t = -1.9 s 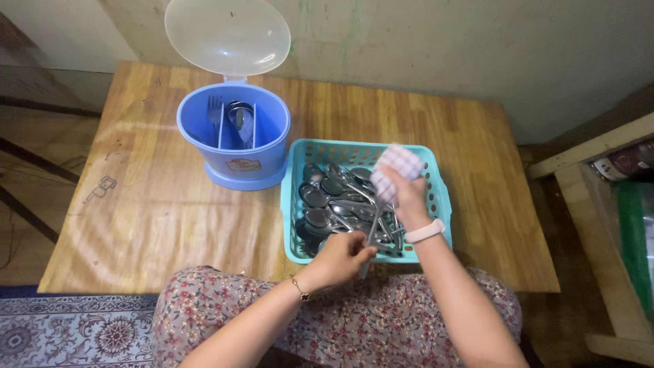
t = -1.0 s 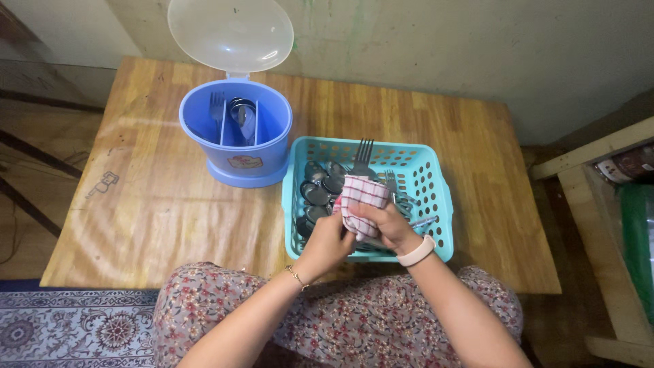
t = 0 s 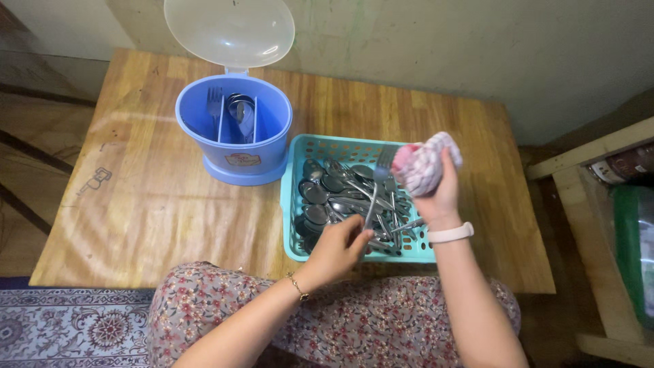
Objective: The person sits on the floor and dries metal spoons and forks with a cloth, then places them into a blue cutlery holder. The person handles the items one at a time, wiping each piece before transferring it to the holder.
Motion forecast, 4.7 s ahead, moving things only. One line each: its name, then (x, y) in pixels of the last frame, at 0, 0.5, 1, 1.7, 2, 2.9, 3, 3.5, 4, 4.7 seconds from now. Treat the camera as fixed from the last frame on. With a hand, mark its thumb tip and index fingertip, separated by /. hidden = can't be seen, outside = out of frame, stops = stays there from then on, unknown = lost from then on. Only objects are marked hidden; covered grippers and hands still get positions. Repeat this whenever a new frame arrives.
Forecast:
red and white checked cloth: (424, 164) (365, 202) (381, 189) (442, 160) (401, 173) (420, 166) (439, 158) (370, 199) (360, 211) (339, 241)
metal fork: (374, 198) (359, 187) (373, 202) (387, 224) (368, 183) (382, 226) (381, 220) (364, 183) (353, 206) (324, 188)
left hand: (372, 231)/(365, 236) (355, 227)/(353, 219) (372, 235)/(364, 237) (384, 253)/(377, 250) (368, 222)/(363, 221) (379, 253)/(366, 254) (377, 249)/(367, 252) (363, 222)/(358, 219) (343, 185)/(340, 183) (320, 158)/(319, 161)
right hand: (446, 149)/(422, 143) (357, 200)/(348, 195) (377, 182)/(373, 170) (441, 147)/(438, 139) (421, 163)/(396, 155) (412, 159)/(415, 147) (438, 146)/(431, 139) (368, 190)/(359, 181) (353, 208)/(347, 200) (331, 239)/(323, 232)

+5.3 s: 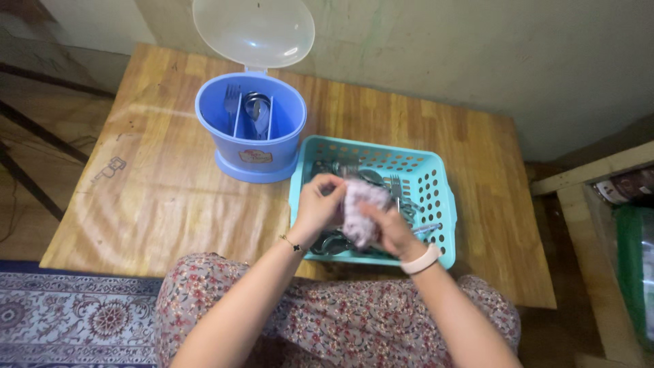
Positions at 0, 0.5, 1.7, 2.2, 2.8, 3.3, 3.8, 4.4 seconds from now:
red and white checked cloth: (364, 211) (352, 226) (390, 194) (396, 199) (442, 114) (271, 70) (249, 93) (374, 140)
metal fork: (354, 204) (343, 193) (344, 194) (362, 228) (381, 136) (251, 101) (237, 121) (219, 116)
left hand: (347, 184)/(346, 186) (338, 173)/(335, 175) (346, 186)/(348, 189) (368, 228)/(365, 228) (344, 216)/(334, 211) (352, 219)/(345, 211) (323, 184)/(310, 164) (340, 203)/(335, 180)
right hand: (368, 200)/(359, 191) (348, 219)/(341, 207) (390, 186)/(381, 176) (386, 194)/(384, 182) (437, 102)/(436, 92) (261, 64)/(271, 47) (237, 95)/(244, 66) (362, 141)/(375, 120)

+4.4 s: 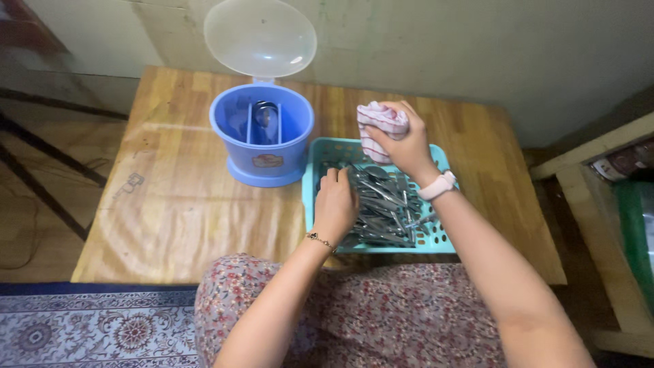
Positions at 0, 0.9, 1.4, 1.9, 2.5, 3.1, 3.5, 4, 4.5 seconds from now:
red and white checked cloth: (380, 129) (389, 190) (431, 160) (382, 185) (388, 175) (418, 156) (370, 189) (417, 153) (387, 187)
metal fork: (405, 202) (398, 206) (409, 182) (370, 197) (376, 196) (389, 194) (363, 199) (386, 199) (382, 198)
left hand: (352, 191)/(346, 170) (363, 213)/(360, 195) (373, 206)/(368, 191) (358, 196)/(364, 191) (371, 201)/(372, 201) (380, 212)/(377, 221) (365, 205)/(362, 192) (378, 212)/(378, 211) (363, 202)/(369, 203)
right hand: (369, 130)/(380, 110) (382, 184)/(389, 174) (426, 150)/(423, 143) (371, 190)/(384, 161) (371, 178)/(389, 155) (405, 154)/(419, 143) (365, 201)/(372, 172) (406, 152)/(420, 143) (381, 188)/(387, 172)

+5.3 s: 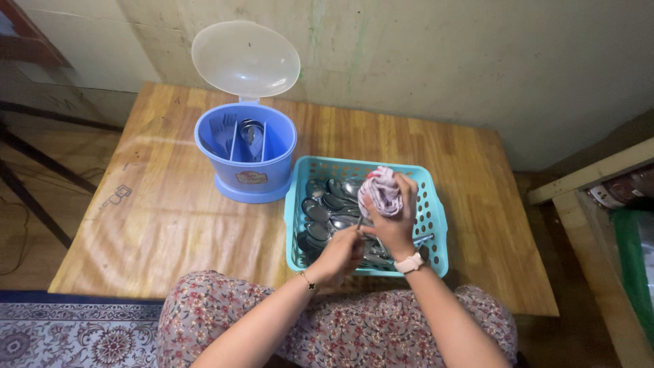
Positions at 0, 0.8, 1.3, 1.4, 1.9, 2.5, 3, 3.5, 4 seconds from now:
red and white checked cloth: (380, 192) (398, 184) (424, 193) (389, 203) (368, 209) (371, 210) (382, 203) (426, 188) (379, 212)
metal fork: (362, 219) (362, 213) (367, 213) (364, 212) (354, 202) (358, 214) (367, 226) (364, 219) (366, 218)
left hand: (358, 235)/(377, 233) (358, 222)/(361, 241) (361, 225)/(363, 251) (354, 213)/(358, 234) (347, 203)/(358, 221) (349, 216)/(357, 247) (365, 231)/(363, 243) (360, 236)/(364, 251) (361, 232)/(365, 240)
right hand: (366, 200)/(390, 176) (375, 195)/(383, 181) (402, 196)/(403, 185) (371, 211)/(369, 207) (367, 219)/(369, 197) (358, 217)/(386, 184) (369, 201)/(396, 175) (427, 183)/(431, 172) (355, 218)/(390, 185)

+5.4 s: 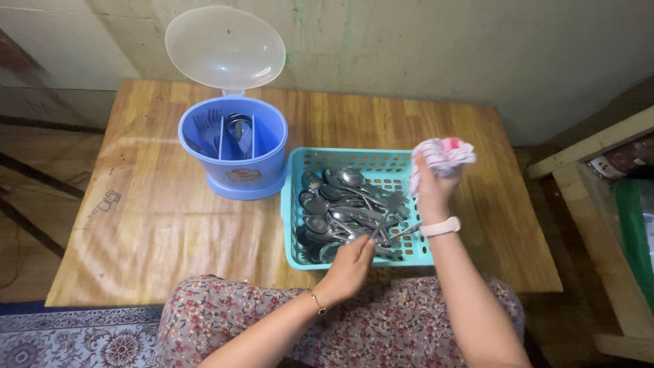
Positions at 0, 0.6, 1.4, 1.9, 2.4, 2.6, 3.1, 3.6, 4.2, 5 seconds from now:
red and white checked cloth: (440, 160) (365, 210) (412, 166) (383, 201) (345, 235) (349, 227) (378, 183) (381, 184) (444, 163) (362, 214)
metal fork: (381, 223) (350, 193) (376, 217) (354, 198) (350, 193) (354, 194) (369, 218) (371, 217) (371, 217) (358, 198)
left hand: (371, 241)/(368, 252) (343, 220)/(351, 211) (370, 237)/(367, 253) (351, 221)/(351, 231) (353, 246)/(354, 235) (351, 234)/(354, 235) (365, 233)/(362, 246) (366, 234)/(363, 248) (366, 233)/(362, 247) (360, 238)/(361, 237)
right hand: (420, 155)/(439, 147) (348, 219)/(342, 206) (392, 172)/(410, 148) (359, 209)/(380, 179) (331, 258)/(335, 220) (336, 237)/(339, 213) (367, 188)/(372, 169) (364, 186)/(375, 171) (434, 150)/(451, 142) (352, 216)/(354, 198)

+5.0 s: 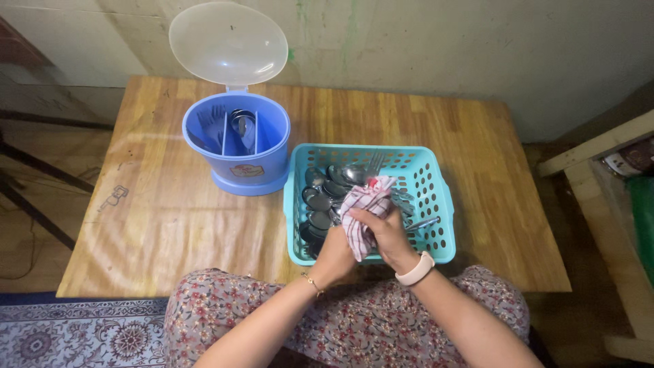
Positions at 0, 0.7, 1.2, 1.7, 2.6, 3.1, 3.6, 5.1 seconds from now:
red and white checked cloth: (366, 210) (435, 163) (382, 188) (379, 216) (354, 213) (343, 214) (347, 199) (343, 184)
metal fork: (363, 194) (382, 218) (346, 173) (360, 191) (323, 148) (311, 132) (362, 176) (309, 141)
left hand: (364, 234)/(366, 233) (375, 240)/(371, 254) (370, 221)/(350, 204) (366, 240)/(356, 222) (327, 207)/(313, 189) (317, 198)/(304, 183) (369, 233)/(349, 203) (338, 201)/(316, 186)
right hand: (356, 211)/(358, 194) (434, 152)/(440, 146) (373, 194)/(392, 162) (394, 192)/(403, 175) (379, 214)/(376, 203) (362, 213)/(358, 207) (377, 187)/(355, 189) (366, 201)/(352, 194)

